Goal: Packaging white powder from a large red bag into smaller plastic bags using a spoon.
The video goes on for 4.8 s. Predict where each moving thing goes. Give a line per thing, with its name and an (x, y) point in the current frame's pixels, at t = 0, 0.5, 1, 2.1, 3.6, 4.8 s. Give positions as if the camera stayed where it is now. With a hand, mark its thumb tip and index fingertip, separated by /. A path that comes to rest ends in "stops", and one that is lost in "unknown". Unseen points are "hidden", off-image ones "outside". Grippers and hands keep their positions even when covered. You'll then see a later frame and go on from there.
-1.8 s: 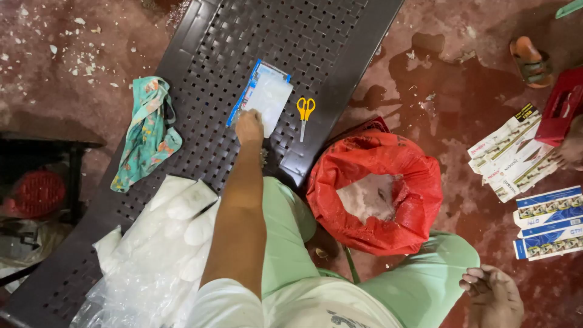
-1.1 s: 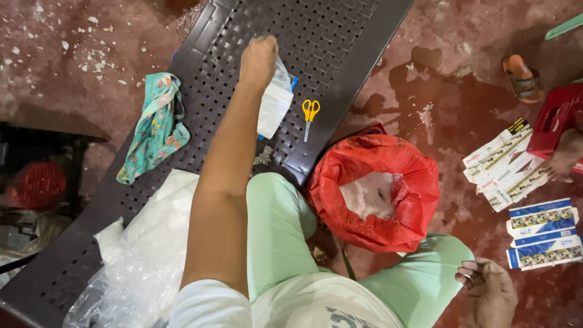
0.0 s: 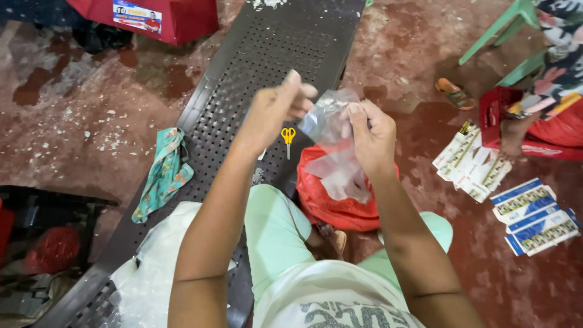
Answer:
small clear plastic bag: (330, 117) (367, 147) (372, 167) (351, 217) (365, 214) (358, 204)
left hand: (296, 74)/(315, 93) (365, 142)/(361, 161) (380, 179)/(372, 172) (348, 221)/(345, 210) (367, 214)/(360, 209) (367, 224)/(383, 223)
right hand: (352, 105)/(342, 121) (377, 136)/(371, 142) (380, 177)/(375, 171) (367, 210)/(358, 214) (371, 214)/(372, 203) (362, 234)/(359, 218)

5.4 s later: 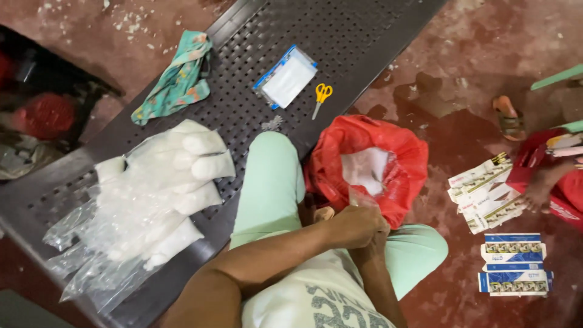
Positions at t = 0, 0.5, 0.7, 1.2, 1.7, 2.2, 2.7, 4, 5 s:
small clear plastic bag: (363, 199) (362, 195) (365, 193) (367, 197) (306, 72) (170, 22) (215, 11) (336, 101) (345, 100)
large red sack of white powder: (367, 169) (367, 169) (367, 169) (367, 169) (367, 169) (367, 169) (367, 169) (374, 167) (379, 166)
left hand: (371, 227)/(371, 231) (374, 213)/(355, 186) (368, 212)/(359, 206) (379, 210)/(382, 203) (309, 80)/(300, 82) (158, 17)/(160, 9) (191, 16)/(189, 1) (353, 123)/(350, 118) (354, 114)/(352, 114)
right hand: (352, 224)/(360, 211) (354, 223)/(362, 213) (353, 222)/(361, 214) (358, 220)/(364, 215) (399, 222)/(408, 209) (415, 229)/(423, 218) (410, 199)/(410, 191) (380, 162)/(379, 159) (375, 170)/(368, 169)

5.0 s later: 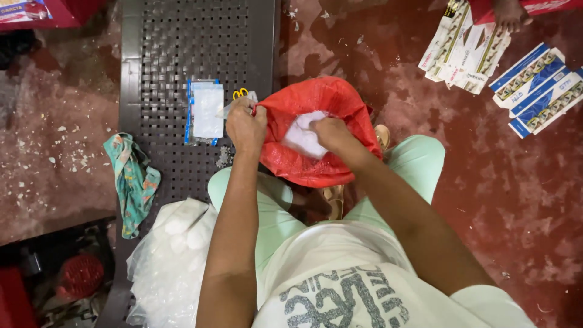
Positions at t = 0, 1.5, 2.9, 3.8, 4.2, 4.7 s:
small clear plastic bag: (239, 104) (240, 103) (251, 100) (242, 87) (247, 79) (246, 82)
large red sack of white powder: (316, 130) (310, 133) (302, 139) (290, 131) (310, 122) (276, 129)
left hand: (257, 108)/(255, 109) (258, 105)/(256, 105) (266, 101)/(263, 101) (269, 85)/(267, 88) (271, 82)/(273, 87) (272, 84)/(271, 73)
right hand: (320, 133)/(316, 135) (343, 111)/(341, 113) (326, 132)/(325, 131) (322, 125)/(325, 127) (359, 103)/(362, 103) (331, 126)/(332, 117)

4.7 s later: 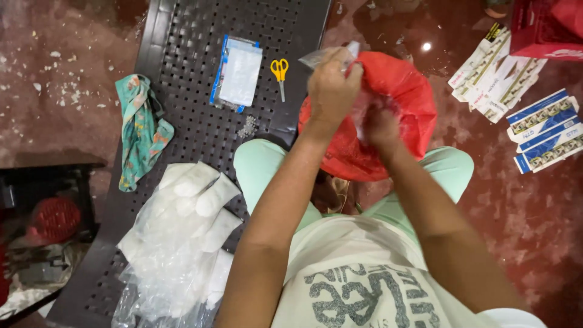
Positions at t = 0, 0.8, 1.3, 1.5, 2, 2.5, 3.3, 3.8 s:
small clear plastic bag: (326, 56) (307, 67) (313, 69) (322, 67) (325, 69) stops
left hand: (354, 66)/(354, 54) (348, 72)/(343, 70) (348, 71)/(342, 72) (356, 71)/(350, 69) (359, 71)/(352, 72) (357, 71)/(352, 70) (355, 72)/(348, 76) (352, 72)/(347, 72)
right hand: (374, 124)/(376, 115) (361, 111)/(367, 108) (360, 120)/(362, 121) (378, 117)/(376, 110) (377, 127)/(380, 127) (380, 103)/(383, 98) (391, 105)/(398, 112) (386, 110)/(387, 106)

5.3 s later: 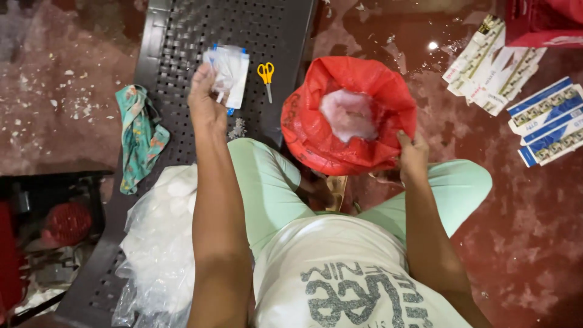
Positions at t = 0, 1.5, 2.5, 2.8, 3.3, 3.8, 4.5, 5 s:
small clear plastic bag: (223, 69) (227, 82) stops
large red sack of white powder: (350, 115) (367, 117) (351, 126) (351, 122) (337, 127) (336, 114) (334, 108) (332, 109)
left hand: (215, 74)/(209, 67) (365, 77)/(361, 37) (390, 82)/(397, 53) (309, 114)/(267, 100) (301, 100)/(297, 104) (294, 95)/(293, 105) (285, 99)/(286, 107) (289, 105)/(286, 116)
right hand: (400, 131)/(400, 129) (444, 107)/(434, 106) (416, 80)/(414, 81) (410, 70)/(415, 69) (395, 69)/(391, 70) (407, 59)/(393, 52) (413, 54)/(403, 38) (407, 53)/(400, 45)

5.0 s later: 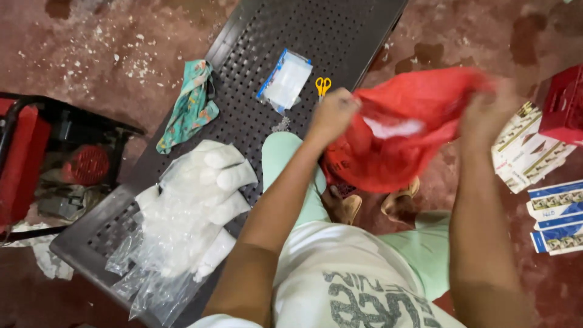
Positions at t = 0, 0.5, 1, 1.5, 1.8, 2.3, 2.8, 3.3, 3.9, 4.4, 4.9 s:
large red sack of white powder: (396, 128) (411, 130) (411, 127) (388, 139) (391, 136) (392, 138) (386, 144) (385, 142) (391, 144) (388, 141) (393, 137)
left hand: (362, 112)/(354, 121) (380, 115)/(379, 112) (382, 103)/(389, 68) (379, 113)/(376, 99) (371, 113)/(368, 101) (373, 129)/(367, 115) (366, 119)/(364, 120) (374, 174)/(374, 163) (377, 155)/(377, 150) (379, 116)/(379, 116) (383, 103)/(385, 107)
right hand: (476, 99)/(472, 91) (474, 94)/(483, 83) (473, 127)/(491, 108) (432, 138)/(439, 146) (440, 128)/(457, 126) (399, 186)/(394, 184) (396, 200)/(394, 191) (417, 160)/(425, 146) (416, 146)/(418, 146) (409, 142)/(414, 137) (362, 180)/(361, 176)

